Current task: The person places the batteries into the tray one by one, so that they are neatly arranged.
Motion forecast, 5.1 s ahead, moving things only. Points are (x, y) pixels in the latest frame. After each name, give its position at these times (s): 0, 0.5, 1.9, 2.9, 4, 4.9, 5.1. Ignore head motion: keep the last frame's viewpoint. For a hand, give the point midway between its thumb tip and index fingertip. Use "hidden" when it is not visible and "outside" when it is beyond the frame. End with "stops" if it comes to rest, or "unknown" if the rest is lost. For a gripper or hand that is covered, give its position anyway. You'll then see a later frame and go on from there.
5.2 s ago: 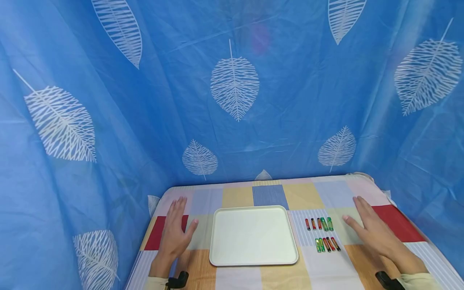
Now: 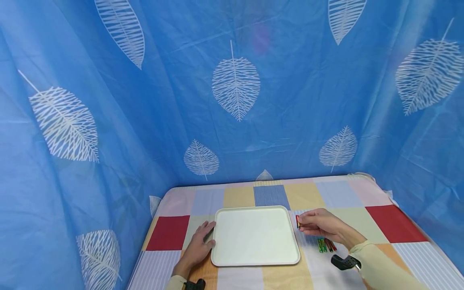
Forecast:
red and black battery: (298, 222) (274, 224) (221, 232) stops
right hand: (299, 222) (275, 224) (222, 235) (219, 233) (224, 231) (263, 228) (274, 230)

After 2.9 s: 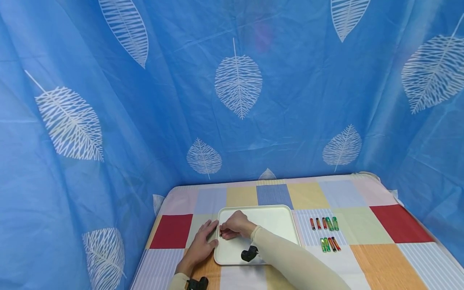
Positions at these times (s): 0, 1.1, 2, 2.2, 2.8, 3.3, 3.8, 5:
right hand: (222, 231) (227, 230) (266, 227) (277, 229) (320, 229) (349, 230) (354, 233) (340, 241)

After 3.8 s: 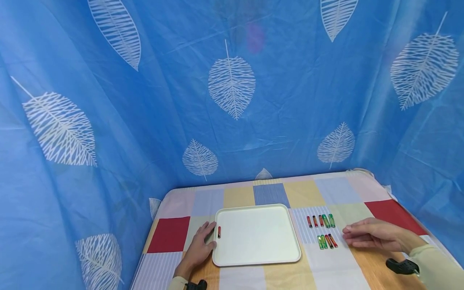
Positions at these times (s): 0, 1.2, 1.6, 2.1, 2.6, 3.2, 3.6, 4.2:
red and black battery: (333, 240) (333, 240) (333, 241) (334, 241) (341, 234) (333, 227) (318, 225) (291, 223)
right hand: (349, 230) (336, 239) (334, 241) (336, 242) (343, 234) (334, 224) (319, 223) (291, 223)

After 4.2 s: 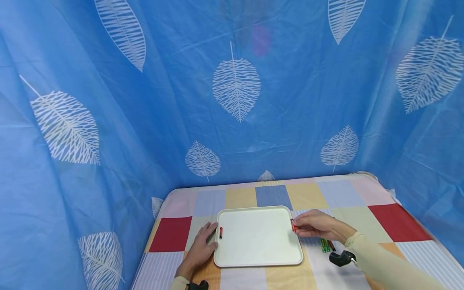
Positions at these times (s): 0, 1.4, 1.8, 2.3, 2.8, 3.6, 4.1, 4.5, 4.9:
red and black battery: (294, 226) (238, 229) (230, 231) (226, 232) stops
right hand: (294, 225) (239, 230) (230, 232) (226, 233) (226, 233) (232, 230) (244, 229) (261, 229) (273, 233)

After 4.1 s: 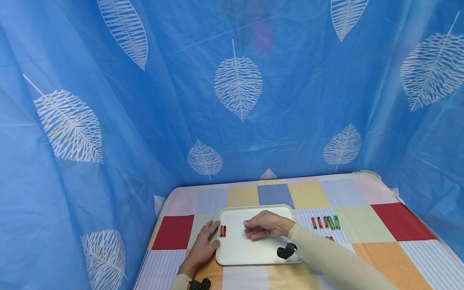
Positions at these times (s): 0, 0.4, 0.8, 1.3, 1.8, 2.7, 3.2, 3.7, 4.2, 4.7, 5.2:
red and black battery: (332, 239) (332, 239) (332, 239) (332, 239) (332, 239) (332, 239) (332, 239) (334, 244) (335, 244) (340, 236) (323, 225)
right hand: (246, 228) (263, 227) (275, 231) (296, 231) (321, 234) (345, 241) (339, 241) (335, 243) (337, 245) (342, 235) (325, 223)

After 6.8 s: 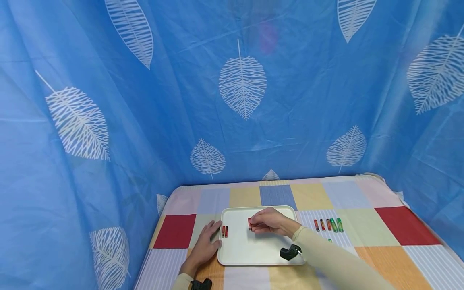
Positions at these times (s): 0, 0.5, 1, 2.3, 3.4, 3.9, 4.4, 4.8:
red and black battery: (250, 224) (239, 229) (232, 231) (228, 231) stops
right hand: (251, 225) (240, 230) (233, 231) (239, 232) (280, 226) (304, 227) (329, 231) (340, 235)

